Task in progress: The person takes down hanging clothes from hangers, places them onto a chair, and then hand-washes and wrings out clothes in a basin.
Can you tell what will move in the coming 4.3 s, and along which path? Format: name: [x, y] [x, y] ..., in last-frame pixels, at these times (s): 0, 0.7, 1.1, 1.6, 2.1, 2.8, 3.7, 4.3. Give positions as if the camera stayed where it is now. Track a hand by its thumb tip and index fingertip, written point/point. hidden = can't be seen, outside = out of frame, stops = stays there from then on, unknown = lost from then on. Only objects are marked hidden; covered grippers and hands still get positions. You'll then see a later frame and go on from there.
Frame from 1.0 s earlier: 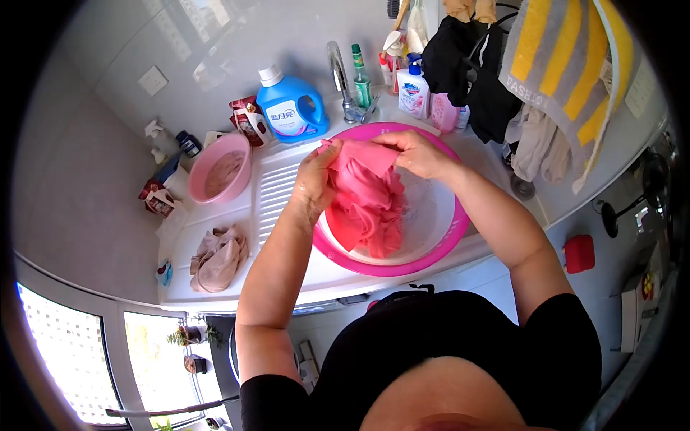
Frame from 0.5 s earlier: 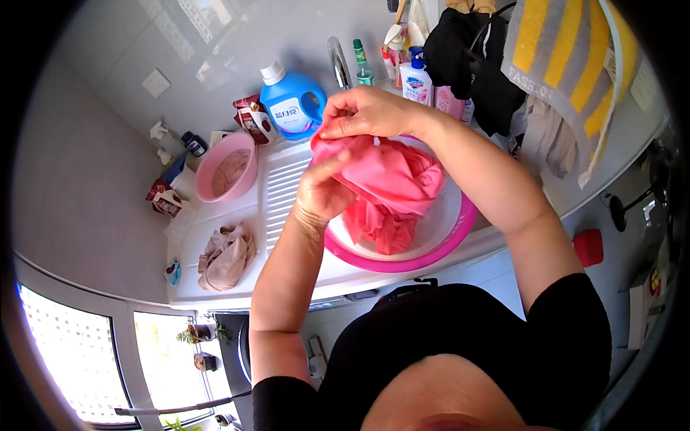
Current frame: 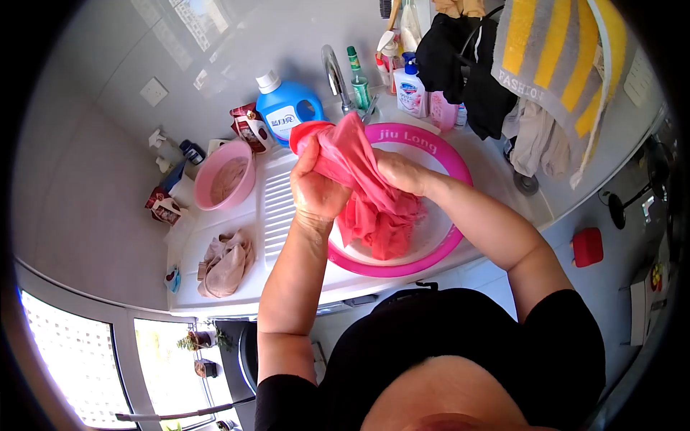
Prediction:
pink garment: [367, 185] [368, 157] [361, 167] [366, 173] [371, 178] [375, 200] [396, 194] [379, 153]
left hand: [305, 139]/[334, 124] [297, 160]/[311, 146] [310, 184]/[321, 163] [298, 167]/[304, 143] [311, 163]/[320, 148] [352, 158]/[376, 154] [368, 148]/[388, 143] [324, 102]/[350, 97]
right hand: [368, 154]/[354, 162] [399, 56]/[390, 64] [416, 75]/[400, 79] [414, 106]/[413, 110] [423, 115]/[413, 116] [368, 141]/[358, 145] [373, 121]/[372, 129] [424, 187]/[421, 172]

